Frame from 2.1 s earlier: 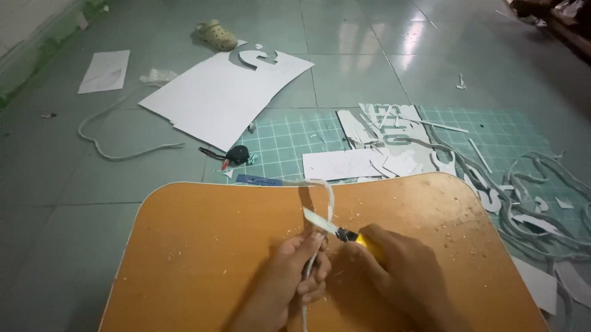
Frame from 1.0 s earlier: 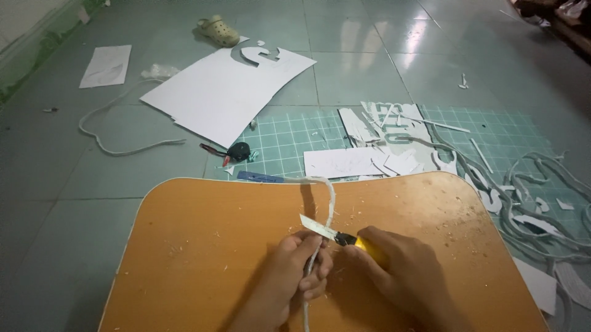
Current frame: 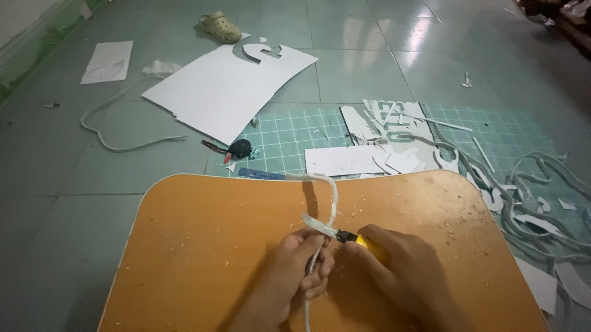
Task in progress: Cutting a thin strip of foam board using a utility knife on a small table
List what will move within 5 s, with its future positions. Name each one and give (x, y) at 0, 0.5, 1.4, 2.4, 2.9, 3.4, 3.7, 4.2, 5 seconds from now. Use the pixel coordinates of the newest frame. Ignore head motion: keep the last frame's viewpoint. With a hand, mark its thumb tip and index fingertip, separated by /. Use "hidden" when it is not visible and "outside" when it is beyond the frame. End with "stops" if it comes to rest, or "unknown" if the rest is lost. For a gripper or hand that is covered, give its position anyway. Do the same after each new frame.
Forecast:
yellow utility knife: (347, 237) (345, 232) (347, 228) (344, 240) (355, 208) (348, 220) (345, 225) (350, 215) (349, 222)
thin bent white foam strip: (330, 226) (326, 231) (328, 227) (323, 228) (329, 206) (321, 216) (317, 224) stops
left hand: (323, 233)/(328, 247) (322, 228)/(327, 243) (323, 226)/(326, 246) (321, 231)/(322, 249) (324, 210)/(324, 229) (319, 218)/(317, 232) (313, 224)/(315, 239) stops
right hand: (352, 247)/(360, 249) (348, 243)/(364, 251) (353, 238)/(370, 247) (347, 248)/(380, 268) (358, 221)/(375, 217) (351, 226)/(362, 230) (350, 233)/(360, 234) (352, 222)/(362, 223) (349, 229)/(363, 232)

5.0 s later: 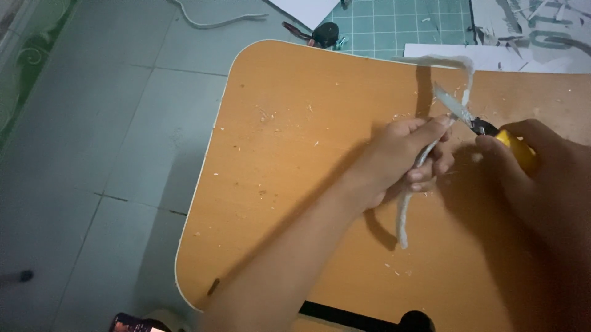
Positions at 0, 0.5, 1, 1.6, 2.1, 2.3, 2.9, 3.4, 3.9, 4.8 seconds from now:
yellow utility knife: (486, 128) (484, 135) (482, 130) (487, 128) (500, 125) (514, 124) (525, 135) (492, 158) (501, 162) (524, 131)
thin bent white foam strip: (455, 118) (458, 123) (457, 121) (460, 122) (477, 142) (490, 175) (496, 176) (473, 161) (475, 153) (498, 128)
left hand: (449, 119)/(442, 143) (450, 122)/(443, 148) (451, 120)/(442, 146) (455, 120)/(448, 149) (474, 143)/(465, 169) (488, 181)/(474, 200) (491, 165)/(487, 183) (466, 161)/(450, 186) (483, 137)/(482, 155) (487, 124)/(484, 151)
right hand: (484, 137)/(502, 144) (487, 146)/(504, 146) (486, 142)/(507, 145) (489, 140)/(512, 139) (498, 137)/(515, 134) (495, 141)/(538, 122) (506, 151)/(514, 131) (494, 174)/(495, 164) (503, 174)/(523, 173) (523, 144)/(541, 147)

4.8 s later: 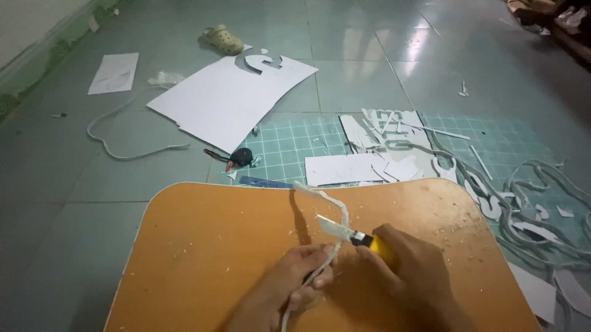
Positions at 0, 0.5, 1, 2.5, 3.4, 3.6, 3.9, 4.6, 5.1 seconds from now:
yellow utility knife: (363, 240) (358, 257) (357, 250) (355, 240) (354, 247) (353, 246) (351, 244) (354, 252) (355, 241)
thin bent white foam strip: (338, 247) (336, 263) (337, 258) (332, 249) (329, 254) (329, 252) (328, 250) (329, 258) (332, 252)
left hand: (332, 245)/(334, 265) (337, 255)/(342, 268) (332, 252)/(335, 256) (329, 245)/(332, 248) (328, 243)/(334, 255) (327, 241)/(333, 253) (326, 240)/(330, 251) (329, 249)/(333, 257) (328, 243)/(330, 250)
right hand: (363, 250)/(377, 248) (353, 266)/(382, 276) (353, 259)/(380, 266) (357, 249)/(370, 253) (355, 254)/(373, 257) (353, 252)/(379, 265) (351, 250)/(376, 261) (354, 260)/(377, 265) (355, 249)/(374, 253)

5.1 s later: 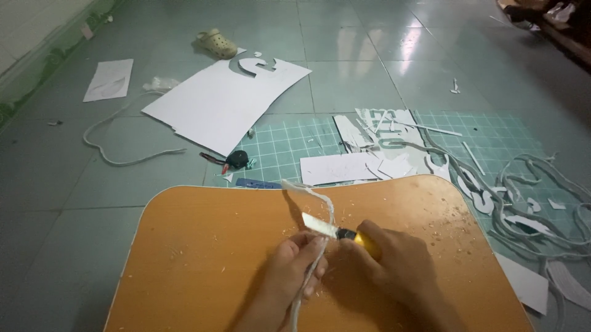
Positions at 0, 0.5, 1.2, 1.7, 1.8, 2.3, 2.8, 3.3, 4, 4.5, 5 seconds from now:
yellow utility knife: (347, 235) (344, 247) (344, 248) (342, 241) (342, 240) (346, 244) (342, 241) (347, 234) (351, 228) (345, 245) (351, 229)
left hand: (321, 238)/(322, 245) (322, 243)/(324, 259) (323, 247)/(325, 267) (322, 237)/(324, 265) (321, 239)/(325, 261) (322, 238)/(325, 258) (321, 236)/(327, 254) (320, 236)/(327, 246) (322, 239)/(323, 254) (318, 242)/(325, 265) (321, 240)/(323, 253)
right hand: (347, 243)/(366, 247) (343, 255)/(365, 258) (342, 256)/(362, 255) (342, 248)/(367, 255) (340, 248)/(365, 254) (346, 251)/(365, 256) (341, 248)/(365, 255) (347, 241)/(371, 254) (351, 236)/(372, 242) (344, 255)/(371, 266) (352, 237)/(369, 243)

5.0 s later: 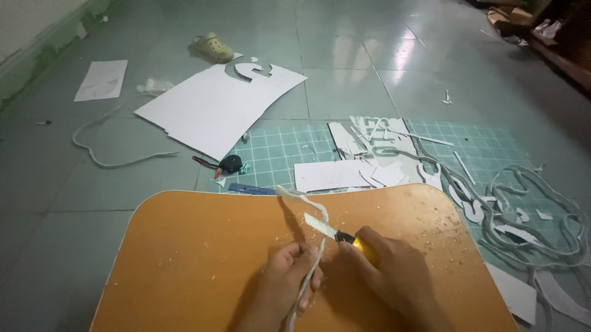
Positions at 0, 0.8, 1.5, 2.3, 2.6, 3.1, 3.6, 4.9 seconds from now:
yellow utility knife: (345, 238) (345, 237) (340, 251) (337, 246) (335, 244) (339, 248) (343, 236) (340, 253)
right hand: (346, 246)/(363, 252) (346, 243)/(360, 251) (342, 258)/(357, 263) (339, 253)/(352, 255) (335, 252)/(355, 255) (339, 257)/(355, 263) (346, 245)/(359, 252) (339, 260)/(358, 266)

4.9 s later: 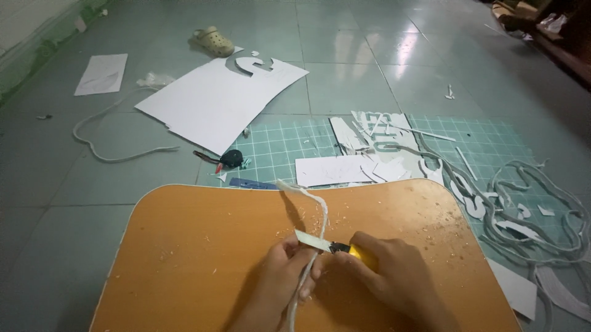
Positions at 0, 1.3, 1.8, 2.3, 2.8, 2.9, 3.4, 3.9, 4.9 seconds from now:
yellow utility knife: (341, 248) (342, 231) (341, 242) (344, 231) (337, 251) (337, 248) (343, 233) (340, 242) (344, 246)
left hand: (312, 244)/(319, 252) (310, 236)/(314, 253) (314, 243)/(323, 248) (316, 244)/(318, 253) (310, 254)/(318, 266) (314, 242)/(318, 258) (315, 241)/(320, 251) (312, 240)/(318, 247) (319, 244)/(322, 253)
right hand: (340, 255)/(360, 261) (342, 239)/(362, 244) (341, 251)/(357, 254) (346, 240)/(361, 246) (334, 259)/(359, 264) (335, 256)/(357, 260) (344, 241)/(359, 245) (340, 250)/(357, 255) (346, 255)/(363, 258)

